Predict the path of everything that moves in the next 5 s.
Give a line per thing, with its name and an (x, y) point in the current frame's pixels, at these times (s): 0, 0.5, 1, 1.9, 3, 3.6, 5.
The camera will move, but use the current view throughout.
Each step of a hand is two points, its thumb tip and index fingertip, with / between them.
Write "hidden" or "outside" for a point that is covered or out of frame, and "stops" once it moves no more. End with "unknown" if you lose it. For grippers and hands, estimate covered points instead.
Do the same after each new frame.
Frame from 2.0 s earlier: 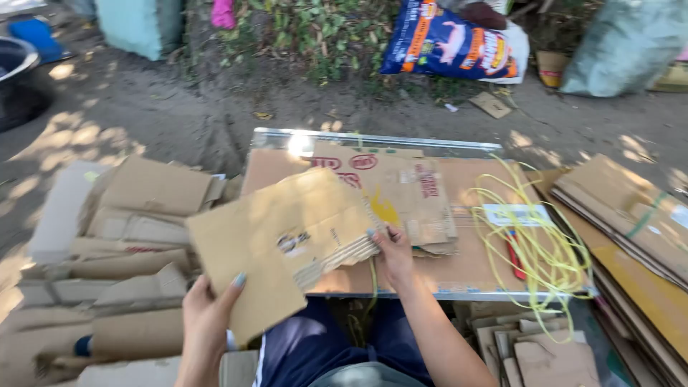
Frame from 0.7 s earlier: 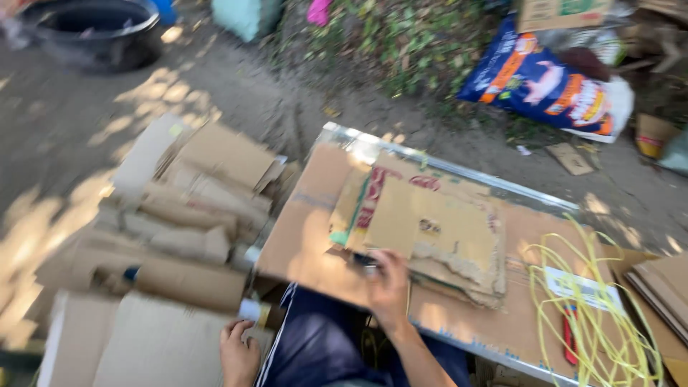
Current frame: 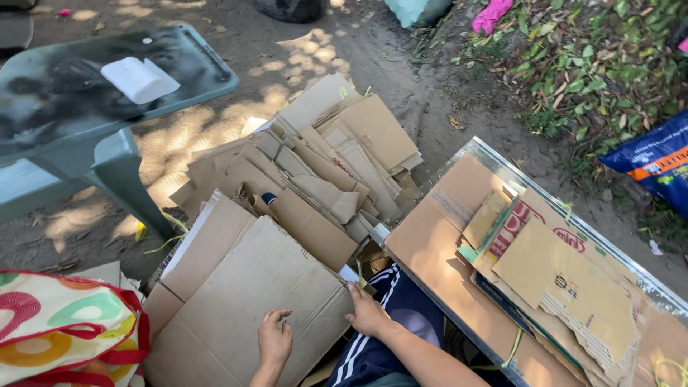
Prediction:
large pale cardboard sheet: (253, 306) (256, 302) (262, 280) (507, 307) (476, 307) (486, 296) (470, 303)
left hand: (285, 326)/(289, 315) (288, 331)/(290, 315) (235, 316)/(236, 303) (459, 181)/(457, 170) (519, 253)/(516, 253) (518, 262)/(516, 262) (522, 262)/(524, 262)
right hand: (351, 316)/(352, 282) (341, 311)/(341, 292) (336, 306)/(328, 304) outside (513, 276)/(522, 268) (530, 272)/(522, 267) (513, 290)/(525, 286)

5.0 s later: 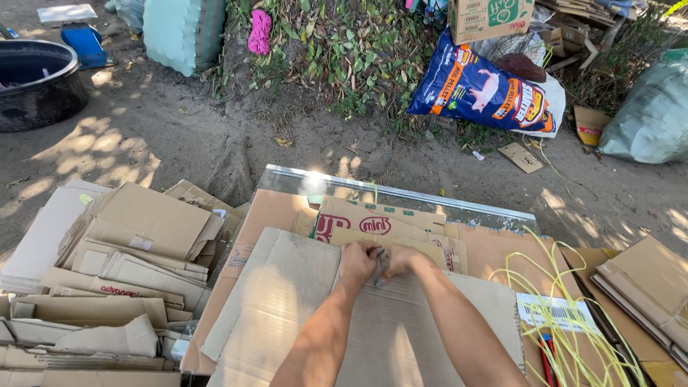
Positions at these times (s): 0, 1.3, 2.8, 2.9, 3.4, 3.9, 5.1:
large pale cardboard sheet: (349, 328) (328, 352) (317, 254) (315, 255) (312, 276) (314, 273) (309, 273)
pale cardboard half-sheet with ragged edge: hidden (443, 381) (438, 299) (431, 300) (437, 299) (438, 304) (460, 351)
left hand: (375, 253)/(379, 250) (378, 253)/(371, 257) (375, 254)/(388, 230) (368, 260)/(380, 236) (363, 261)/(368, 239) (363, 262)/(371, 245) (365, 261)/(368, 247)
right hand: (380, 286)/(391, 271) (381, 320)/(381, 323) (396, 274)/(399, 251) (389, 276)/(389, 249) (373, 272)/(382, 260) (382, 267)/(383, 266) (381, 315)/(378, 314)

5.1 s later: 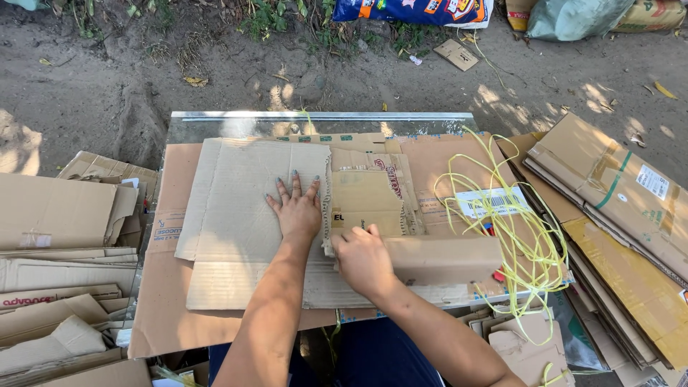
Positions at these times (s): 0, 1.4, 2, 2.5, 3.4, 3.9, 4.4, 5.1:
large pale cardboard sheet: (258, 224) (253, 227) (258, 238) (259, 225) (273, 223) (274, 222) (273, 212) (329, 188)
pale cardboard half-sheet with ragged edge: (419, 263) (449, 307) hidden hidden hidden hidden hidden hidden
left hand: (316, 198)/(317, 183) (311, 208)/(319, 192) (229, 281)/(230, 267) (245, 276)/(249, 272) (275, 287)/(271, 290) (273, 287)/(271, 292) (260, 287)/(258, 285) (268, 213)/(240, 203)
right hand: (341, 249)/(338, 249) (551, 252)/(553, 234) (364, 139)/(342, 143) (319, 167)/(321, 143) (308, 171)/(310, 141) (305, 163)/(315, 128) (323, 144)/(336, 131) (410, 173)/(419, 175)

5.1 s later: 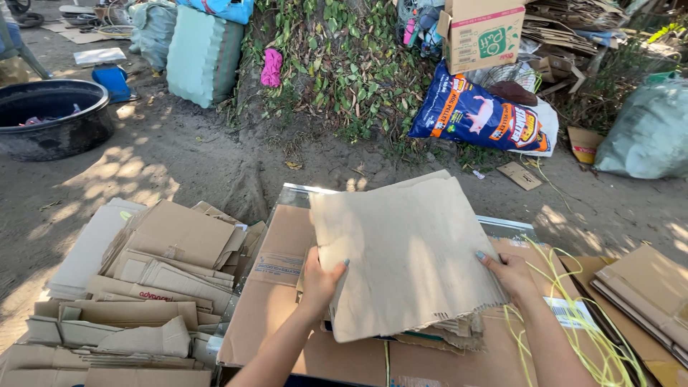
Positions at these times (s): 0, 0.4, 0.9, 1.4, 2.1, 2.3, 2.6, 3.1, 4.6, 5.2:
large pale cardboard sheet: (403, 256) (426, 215) (401, 262) (402, 272) (396, 275) stops
left hand: (353, 264)/(331, 253) (358, 201)/(342, 195) (346, 246)/(331, 243) (346, 256)/(329, 240) (363, 266)/(352, 254) stops
right hand: (476, 259)/(485, 263) (509, 242)/(516, 246) (470, 279)/(475, 287) (464, 290)/(481, 272) (440, 278)/(448, 265) (441, 275)/(447, 267) (440, 274)/(447, 268) (440, 274)/(446, 267) (444, 276)/(448, 270) (444, 277)/(449, 272)

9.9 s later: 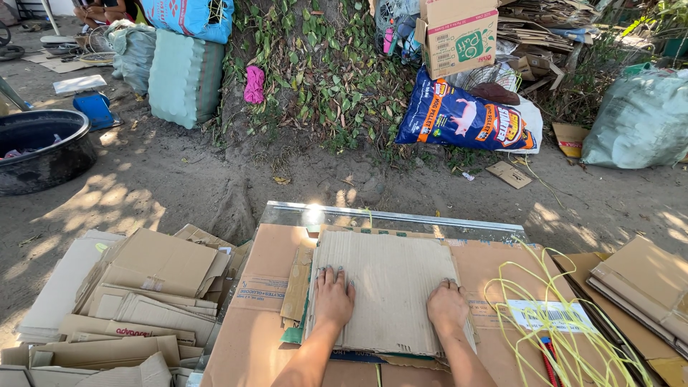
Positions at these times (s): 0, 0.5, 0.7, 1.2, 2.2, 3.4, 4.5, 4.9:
left hand: (350, 285)/(340, 272) (350, 286)/(340, 272) (351, 285)/(340, 271) (352, 282)/(342, 269) outside outside outside outside
right hand: (440, 290)/(444, 289) (439, 290)/(445, 287) (440, 289)/(445, 288) (440, 288)/(446, 285) outside outside outside outside

